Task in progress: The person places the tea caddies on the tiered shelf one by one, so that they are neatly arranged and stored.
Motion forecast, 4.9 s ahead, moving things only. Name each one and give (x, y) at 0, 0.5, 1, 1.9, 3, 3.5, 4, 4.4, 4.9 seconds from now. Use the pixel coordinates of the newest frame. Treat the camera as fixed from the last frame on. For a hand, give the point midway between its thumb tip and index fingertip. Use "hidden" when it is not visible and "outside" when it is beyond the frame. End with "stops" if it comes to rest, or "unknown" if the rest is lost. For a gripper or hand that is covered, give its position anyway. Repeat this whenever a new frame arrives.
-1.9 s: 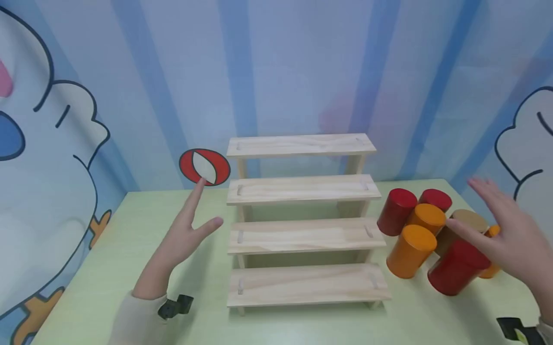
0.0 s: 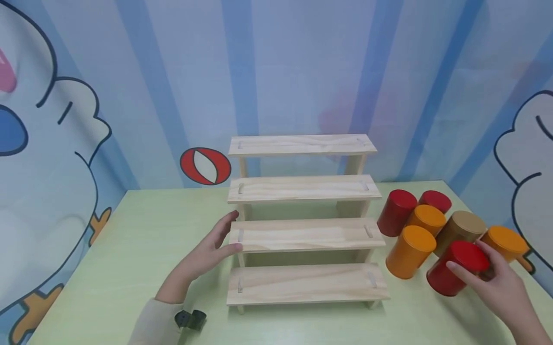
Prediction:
red tea caddy: (457, 268) (457, 268) (457, 268) (469, 245) (444, 191) (399, 177) (361, 167) (335, 162) (306, 160)
right hand: (451, 242) (449, 245) (449, 248) (459, 229) (434, 175) (392, 160) (356, 151) (330, 147) (302, 144)

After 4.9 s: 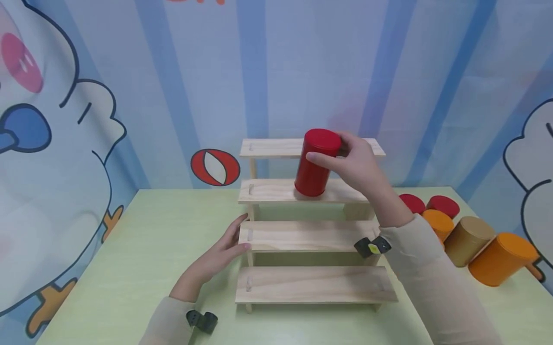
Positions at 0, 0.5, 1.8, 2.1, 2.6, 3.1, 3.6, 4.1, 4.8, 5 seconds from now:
red tea caddy: (317, 163) (296, 165) (285, 167) stops
right hand: (312, 147) (290, 149) (279, 153) (280, 151) (306, 138) (367, 139) (411, 169) (422, 199) (422, 220) (421, 223)

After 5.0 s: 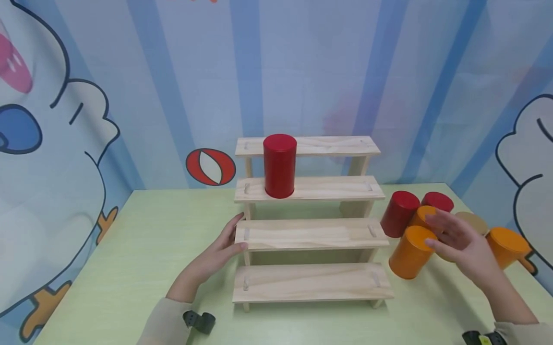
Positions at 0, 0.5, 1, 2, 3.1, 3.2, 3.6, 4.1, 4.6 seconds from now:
orange tea caddy: (413, 252) (413, 252) (412, 254) (417, 246) (428, 201) (425, 198) (406, 187) (378, 173) (351, 165)
right hand: (416, 220) (413, 227) (409, 233) (416, 225) (426, 180) (423, 177) (407, 166) (378, 152) (352, 145)

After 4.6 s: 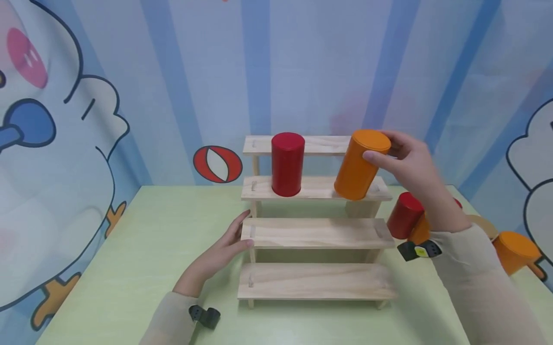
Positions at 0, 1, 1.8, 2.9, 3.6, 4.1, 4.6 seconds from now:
orange tea caddy: (361, 165) (332, 163) (323, 164) stops
right hand: (360, 145) (329, 144) (320, 146) (328, 143) (373, 142) (408, 155) (451, 165)

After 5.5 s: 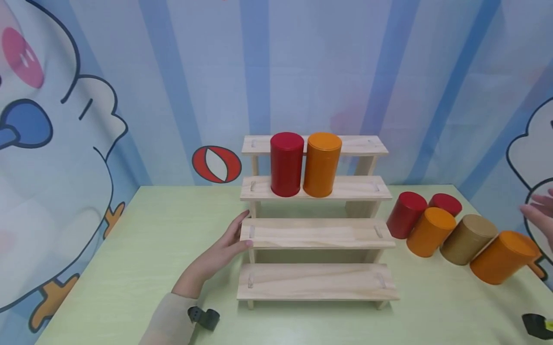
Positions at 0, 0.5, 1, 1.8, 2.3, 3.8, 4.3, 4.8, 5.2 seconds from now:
orange tea caddy: (505, 258) (505, 258) (505, 258) (503, 258) (503, 258) hidden hidden hidden (466, 187)

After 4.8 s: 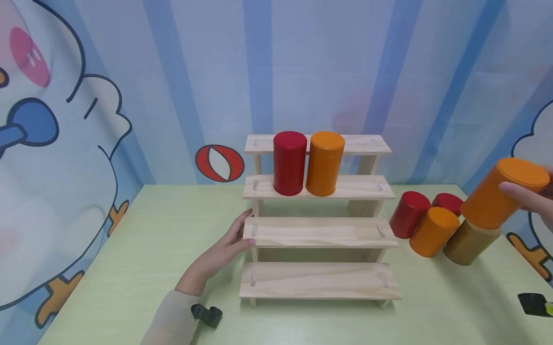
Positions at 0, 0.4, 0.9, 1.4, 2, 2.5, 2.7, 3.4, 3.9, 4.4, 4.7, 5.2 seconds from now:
orange tea caddy: hidden (473, 184) (444, 174) (409, 165) (378, 163) (365, 163) (363, 164) stops

